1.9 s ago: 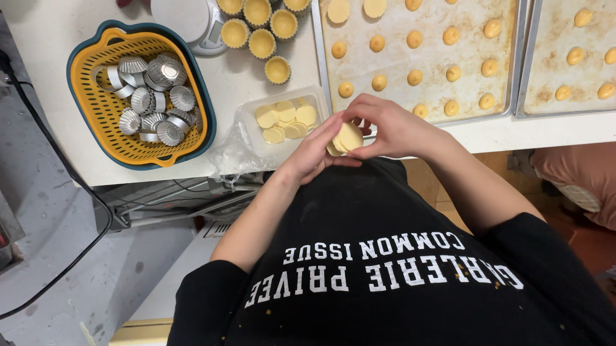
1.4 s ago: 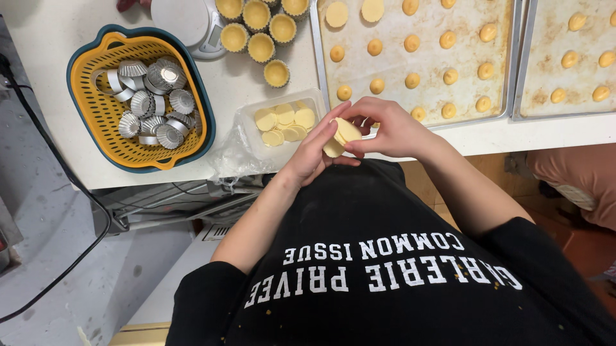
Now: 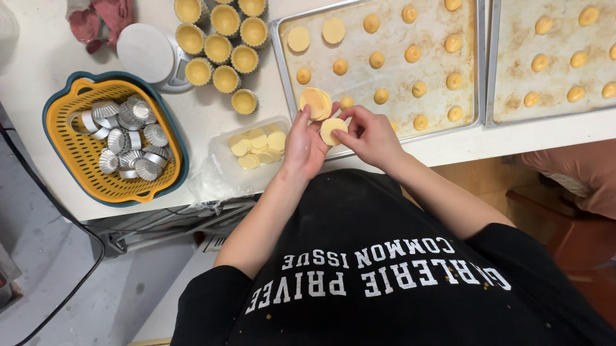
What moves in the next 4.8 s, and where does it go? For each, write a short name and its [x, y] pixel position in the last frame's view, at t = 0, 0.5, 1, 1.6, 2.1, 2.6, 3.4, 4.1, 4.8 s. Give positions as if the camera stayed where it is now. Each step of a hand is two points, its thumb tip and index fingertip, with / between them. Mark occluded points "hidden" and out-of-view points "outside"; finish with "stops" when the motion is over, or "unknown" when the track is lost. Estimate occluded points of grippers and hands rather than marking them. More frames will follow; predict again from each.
stack of yellow dough discs: [315, 104] [327, 111] [287, 129] [286, 128] [287, 129] [318, 124] [366, 150] [369, 150] [361, 138]
yellow dough disc: [333, 132] [342, 130] [337, 87] [341, 72] [339, 74] [333, 77] stops
left hand: [304, 108]/[319, 101] [316, 113]/[328, 104] [278, 132]/[290, 122] [276, 131]/[288, 120] [277, 133]/[289, 122] [307, 130]/[321, 126] [367, 170]/[366, 130] [373, 170]/[373, 128] [376, 160]/[358, 119]
right hand: [334, 135]/[339, 121] [342, 150]/[342, 119] [336, 104]/[338, 73] [339, 84]/[334, 74] [339, 86]/[333, 77] [337, 155]/[325, 99] [389, 147]/[352, 132] [380, 160]/[356, 140] [389, 133]/[355, 135]

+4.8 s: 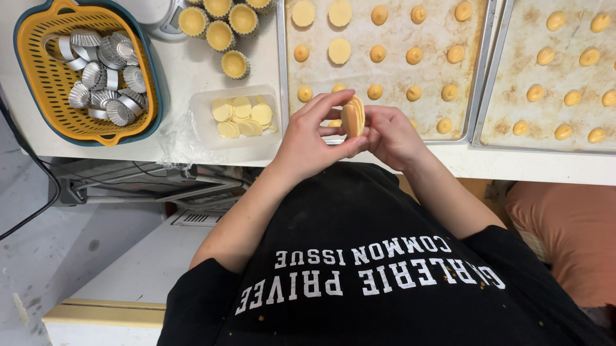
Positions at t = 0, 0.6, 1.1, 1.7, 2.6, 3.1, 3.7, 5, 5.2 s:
stack of yellow dough discs: [353, 117] [348, 125] [344, 126] [340, 129] [277, 118] [250, 125] [249, 135] [297, 128] [323, 128]
left hand: [363, 140]/[354, 93] [340, 125]/[354, 112] [332, 128]/[354, 119] [325, 130]/[343, 113] [271, 136]/[289, 119] [248, 134]/[252, 111] [249, 141]/[259, 117] [293, 114]/[311, 118] [318, 116]/[330, 118]
right hand: [383, 118]/[349, 117] [347, 149]/[344, 100] [350, 143]/[347, 106] [342, 148]/[337, 111] [279, 142]/[275, 99] [255, 146]/[248, 114] [250, 153]/[243, 120] [299, 148]/[311, 109] [315, 140]/[316, 104]

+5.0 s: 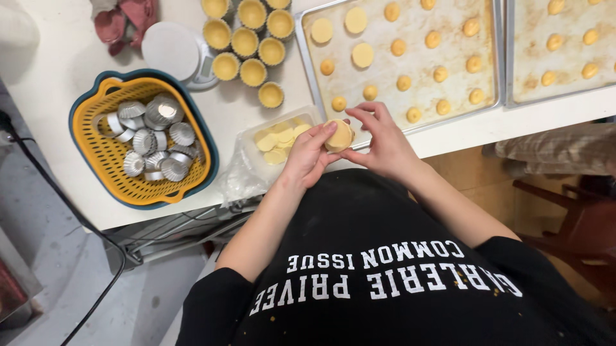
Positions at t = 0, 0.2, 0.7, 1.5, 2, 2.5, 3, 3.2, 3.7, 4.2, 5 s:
stack of yellow dough discs: [338, 136] [361, 128] [359, 105] [343, 111] [341, 106] [331, 123] [325, 146] [324, 151] [322, 159] [324, 158] [331, 137]
yellow dough disc: hidden hidden [384, 75] [388, 18] [390, 5] stops
left hand: [331, 123]/[345, 122] [352, 119]/[361, 118] [353, 93]/[360, 90] [331, 104]/[342, 100] [331, 108]/[324, 84] [317, 121]/[306, 97] [310, 143]/[320, 122] [314, 148]/[320, 123] [318, 146]/[322, 122] [318, 146]/[323, 123] [298, 153]/[311, 120]
right hand: [345, 153]/[349, 113] [358, 142]/[354, 107] [384, 89]/[385, 55] [374, 27]/[377, 10] [380, 31]/outside [346, 136]/[337, 92] [336, 163]/[315, 132] [336, 166]/[313, 139] [333, 171]/[307, 146] [334, 167]/[313, 148] [340, 154]/[323, 121]

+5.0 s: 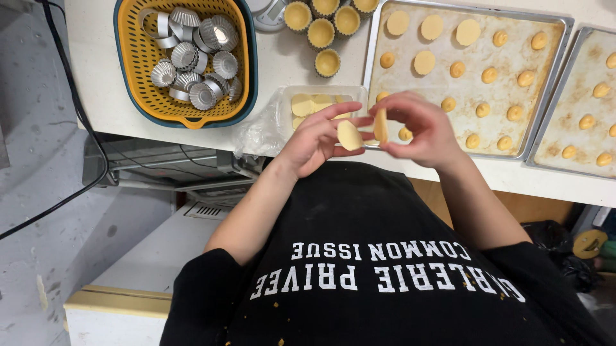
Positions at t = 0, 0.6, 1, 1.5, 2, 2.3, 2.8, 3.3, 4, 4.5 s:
stack of yellow dough discs: [380, 126] [371, 138] [395, 145] [423, 145] [430, 137] [420, 131] [411, 133] [410, 134] [420, 113] [422, 107]
yellow dough disc: [349, 136] [353, 115] [384, 122] [413, 115] [423, 118] [455, 81] [460, 61] [459, 60] [468, 34] [468, 34]
left hand: [337, 131]/[360, 106] [360, 97]/[374, 88] [400, 101]/[418, 102] [434, 93]/[448, 118] [453, 98]/[456, 114] [441, 91]/[444, 103] [427, 93]/[432, 104] [427, 94]/[431, 105] [411, 79]/[422, 82] [412, 115]/[406, 80]
right hand: [382, 146]/[379, 108] [366, 156]/[377, 119] [412, 134]/[423, 109] [456, 119]/[462, 111] [461, 117]/[469, 87] [479, 75]/[498, 55] [476, 48]/[495, 31] [474, 49]/[493, 32] [420, 136]/[437, 90] [436, 100]/[421, 86]

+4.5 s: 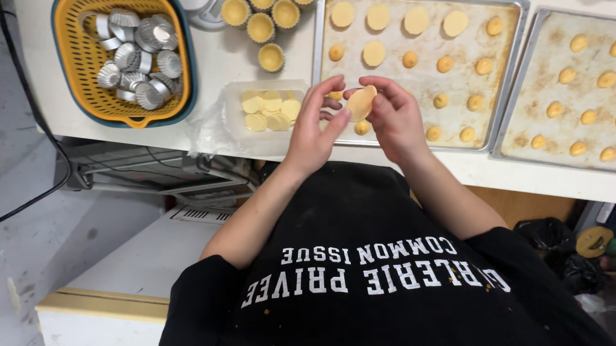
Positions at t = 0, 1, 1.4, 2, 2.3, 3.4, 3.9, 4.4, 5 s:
stack of yellow dough discs: [361, 104] [293, 101] [295, 99] [293, 111] [292, 111] [294, 100] [302, 101] [305, 112] [305, 117]
left hand: [348, 113]/[341, 77] [289, 118]/[294, 85] [289, 115]/[295, 87] [292, 115]/[301, 93] [290, 115]/[300, 91] [292, 109]/[294, 85] [287, 118]/[293, 96] [291, 129]/[297, 105] [292, 131]/[298, 108]
right hand: [375, 96]/[363, 82] [296, 112]/[299, 89] [297, 113]/[302, 86] [289, 128]/[296, 92] [291, 125]/[295, 91] [290, 114]/[295, 78] [314, 112]/[305, 88] [315, 124]/[309, 98] [313, 128]/[309, 104]

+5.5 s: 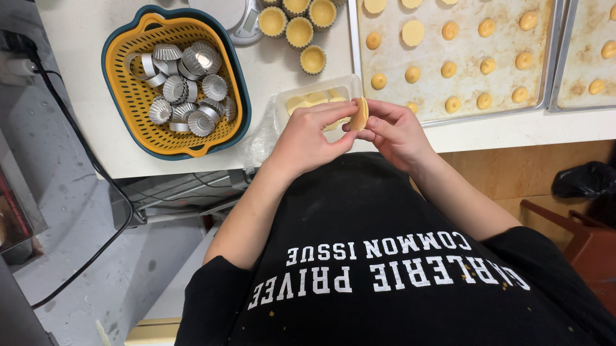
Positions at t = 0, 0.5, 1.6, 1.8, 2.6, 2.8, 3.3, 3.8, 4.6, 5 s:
stack of yellow dough discs: [359, 114] [360, 107] [361, 104] [361, 104] [356, 102] [365, 102] [363, 105] [358, 102] [362, 95] [361, 93]
left hand: [350, 134]/[355, 106] [353, 125]/[356, 105] [353, 122]/[356, 103] [352, 122]/[355, 103] [351, 114]/[351, 96] [353, 118]/[360, 98] [357, 119]/[359, 99] [352, 121]/[357, 95] [349, 113]/[357, 85] [348, 110]/[356, 81]
right hand: [371, 119]/[355, 102] [370, 113]/[357, 97] [367, 113]/[358, 96] [366, 113]/[357, 96] [363, 124]/[375, 77] [377, 112]/[361, 96] [369, 120]/[364, 94] [363, 117]/[365, 90] [371, 98]/[369, 83] [368, 94]/[368, 81]

